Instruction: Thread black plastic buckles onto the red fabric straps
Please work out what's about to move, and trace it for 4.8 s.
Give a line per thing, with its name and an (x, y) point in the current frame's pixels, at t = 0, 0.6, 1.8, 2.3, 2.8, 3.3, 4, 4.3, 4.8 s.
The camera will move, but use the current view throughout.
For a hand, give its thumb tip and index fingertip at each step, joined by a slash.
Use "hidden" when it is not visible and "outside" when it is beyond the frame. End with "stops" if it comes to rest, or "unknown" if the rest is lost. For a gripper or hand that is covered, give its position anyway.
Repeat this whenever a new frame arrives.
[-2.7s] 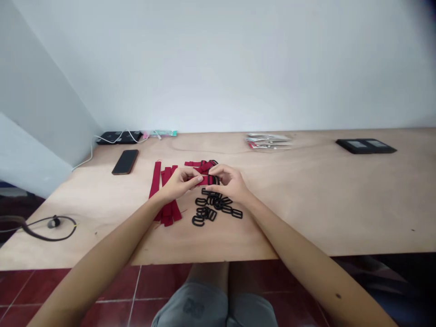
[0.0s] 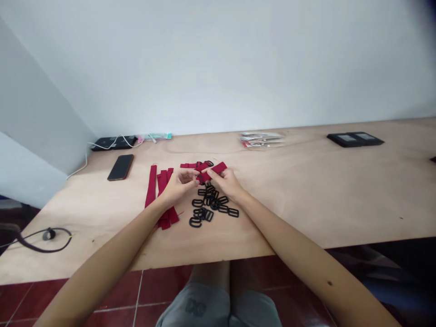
red fabric strap: (212, 172) (214, 175) (193, 164) (196, 168) (200, 172) (204, 173) (215, 176) (215, 168) (217, 176)
black plastic loop buckle: hidden hidden (216, 169) (211, 188) hidden hidden hidden hidden hidden
black plastic slider buckle: (200, 177) (198, 178) (181, 172) (183, 173) (189, 178) (189, 175) (196, 179) (186, 173) (202, 192)
left hand: (201, 181)/(200, 174) (203, 181)/(198, 179) (185, 170)/(184, 169) (184, 171)/(182, 171) (191, 179)/(192, 172) (192, 176)/(193, 171) (199, 179)/(201, 174) (193, 173)/(192, 169) (205, 197)/(204, 192)
right hand: (207, 170)/(203, 172) (205, 174)/(202, 175) (213, 173)/(212, 168) (205, 196)/(203, 190) (210, 176)/(211, 180) (205, 185)/(208, 170) (205, 178)/(206, 179) (220, 167)/(224, 165) (211, 172)/(211, 166)

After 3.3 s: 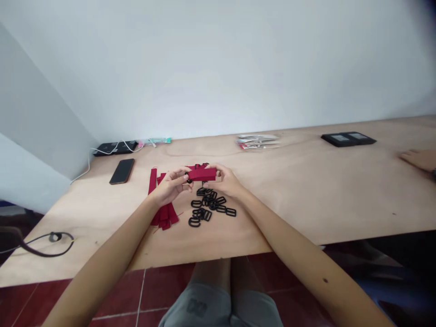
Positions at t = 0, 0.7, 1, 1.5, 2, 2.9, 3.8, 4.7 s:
red fabric strap: (202, 174) (212, 177) (213, 170) (214, 177) (200, 182) (163, 195) hidden hidden
black plastic slider buckle: (187, 177) (194, 180) (185, 175) (200, 194) hidden hidden hidden hidden
left hand: (190, 177)/(191, 172) (197, 181)/(199, 175) (191, 175)/(190, 171) (203, 198)/(202, 193) (196, 174)/(194, 180) (180, 177)/(179, 176) (193, 174)/(192, 176) (198, 181)/(196, 178)
right hand: (203, 185)/(206, 172) (202, 179)/(203, 180) (216, 168)/(220, 167) (208, 173)/(208, 168) (203, 177)/(202, 175) (199, 191)/(204, 198) (201, 183)/(199, 170) (199, 184)/(203, 176)

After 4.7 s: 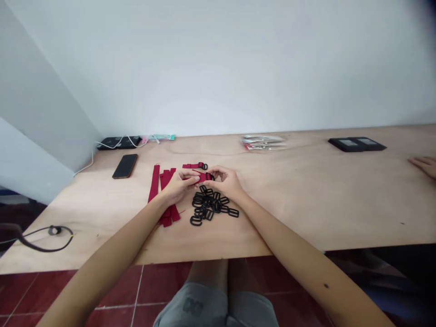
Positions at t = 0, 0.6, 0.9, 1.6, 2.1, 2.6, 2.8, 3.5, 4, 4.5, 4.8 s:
red fabric strap: (202, 177) (206, 180) (207, 179) (206, 177) (204, 178) (204, 179) (206, 178) (214, 173) (215, 177) (208, 173) (207, 174)
black plastic slider buckle: (207, 176) (204, 180) (204, 180) (202, 177) (202, 179) (201, 179) (202, 179) (195, 181) (195, 182) (188, 177) (188, 178)
left hand: (202, 179)/(200, 176) (203, 179)/(201, 175) (204, 181)/(200, 176) (203, 178)/(200, 173) (206, 185)/(204, 176) (206, 185)/(205, 174) (207, 186)/(205, 175) (208, 186)/(199, 176) (204, 184)/(203, 180) (198, 180)/(196, 175) (197, 181)/(197, 177)
right hand: (202, 183)/(207, 175) (201, 186)/(204, 176) (201, 187)/(203, 177) (202, 185)/(203, 174) (204, 183)/(204, 174) (205, 184)/(207, 178) (206, 184)/(208, 179) (207, 179)/(207, 170) (203, 184)/(202, 175) (209, 175)/(211, 168) (210, 176)/(208, 168)

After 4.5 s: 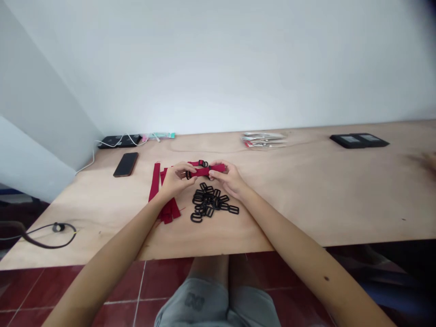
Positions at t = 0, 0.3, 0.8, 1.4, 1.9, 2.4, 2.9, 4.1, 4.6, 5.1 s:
red fabric strap: (208, 170) (207, 171) (191, 163) (203, 170) (209, 179) (207, 186) (213, 179) (205, 174) (168, 183) hidden
black plastic slider buckle: (188, 174) (188, 176) (177, 165) (192, 169) (197, 173) hidden hidden hidden hidden hidden
left hand: (198, 177)/(196, 173) (197, 178)/(197, 174) (187, 163)/(183, 161) (193, 169)/(190, 166) (198, 172)/(194, 169) (202, 178)/(197, 170) (198, 172)/(192, 165) (202, 170)/(200, 179) (171, 178)/(165, 182) (194, 174)/(196, 169)
right hand: (209, 173)/(211, 165) (210, 173)/(208, 166) (214, 166)/(215, 160) (207, 175)/(204, 179) (213, 180)/(215, 182) (210, 176)/(212, 184) (217, 181)/(222, 186) (206, 176)/(212, 184) (207, 174)/(207, 168) (207, 175)/(207, 171)

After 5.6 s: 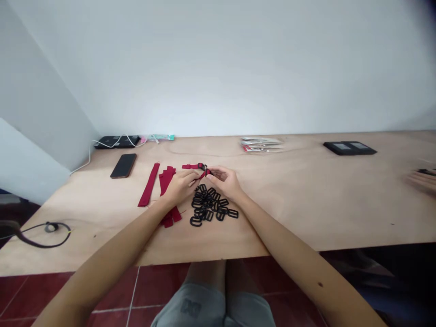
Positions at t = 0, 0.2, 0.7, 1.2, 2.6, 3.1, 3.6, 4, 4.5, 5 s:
black plastic slider buckle: (206, 173) (203, 175) (205, 175) (204, 176) (204, 177) (203, 176) (201, 180) (202, 178) (202, 179) (195, 181)
right hand: (206, 176)/(206, 170) (204, 180)/(203, 173) (209, 173)/(208, 170) (206, 176)/(203, 171) (207, 175)/(203, 172) (206, 176)/(202, 173) (203, 182)/(201, 179) (204, 181)/(202, 174) (203, 183)/(200, 175) (205, 179)/(204, 175)

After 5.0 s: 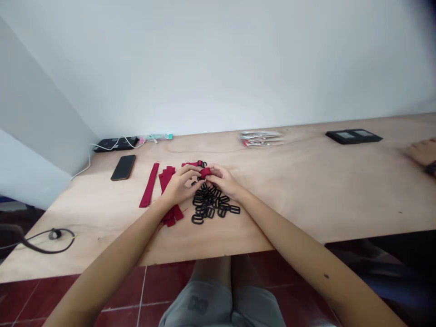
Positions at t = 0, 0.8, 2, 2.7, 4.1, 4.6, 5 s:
red fabric strap: (205, 173) (211, 178) (191, 165) (217, 167) (215, 196) (181, 172) (165, 189)
black plastic slider buckle: (195, 179) (194, 180) (186, 167) (191, 175) (201, 188) hidden hidden
left hand: (202, 180)/(202, 179) (201, 181)/(202, 176) (189, 169)/(187, 162) (202, 178)/(199, 169) (210, 182)/(207, 185) (179, 159)/(175, 160) (164, 176)/(159, 164)
right hand: (205, 177)/(203, 173) (202, 181)/(198, 172) (201, 193)/(199, 182) (215, 164)/(219, 170) (206, 195)/(210, 202) (209, 171)/(205, 174) (199, 190)/(190, 185)

